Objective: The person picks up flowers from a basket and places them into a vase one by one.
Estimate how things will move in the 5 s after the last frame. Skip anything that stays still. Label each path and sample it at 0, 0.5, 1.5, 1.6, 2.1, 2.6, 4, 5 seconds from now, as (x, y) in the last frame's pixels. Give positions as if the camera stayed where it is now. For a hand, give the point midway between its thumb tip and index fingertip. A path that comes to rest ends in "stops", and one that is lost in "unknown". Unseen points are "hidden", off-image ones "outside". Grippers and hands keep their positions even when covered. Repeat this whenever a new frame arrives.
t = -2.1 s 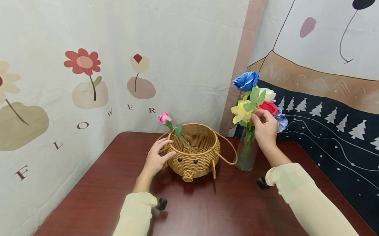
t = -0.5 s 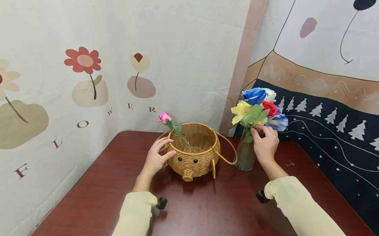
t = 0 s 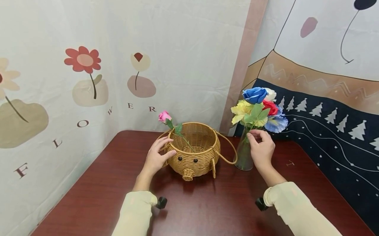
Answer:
pink rose: (166, 119) (166, 119) (166, 119) (166, 119) (166, 119) (166, 119) (167, 117) (182, 103)
right hand: (245, 132) (229, 135) (199, 127) (196, 125) (186, 123) (186, 127) (182, 132) (187, 126)

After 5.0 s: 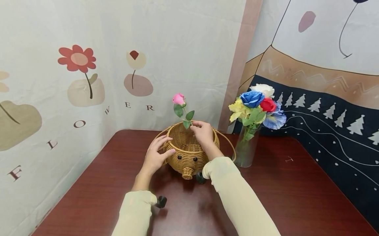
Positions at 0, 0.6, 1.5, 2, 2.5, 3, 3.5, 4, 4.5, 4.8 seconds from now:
pink rose: (180, 102) (184, 98) (210, 90) (234, 89) (257, 92) (283, 91) (303, 82) (329, 70) (336, 63) (328, 72)
right hand: (185, 125) (189, 124) (199, 119) (212, 117) (225, 116) (242, 115) (261, 112) (282, 103) (289, 97) (284, 101)

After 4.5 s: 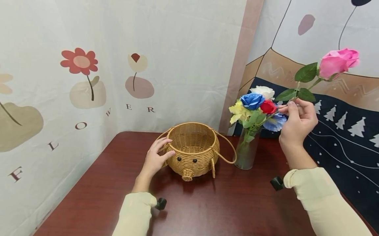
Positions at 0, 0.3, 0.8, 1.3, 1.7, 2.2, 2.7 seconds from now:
pink rose: (335, 66) (327, 74) (310, 90) (297, 95) (291, 96) (284, 99) (279, 105)
right hand: (289, 99) (284, 103) (272, 113) (264, 118) (261, 119) (258, 122) (254, 126)

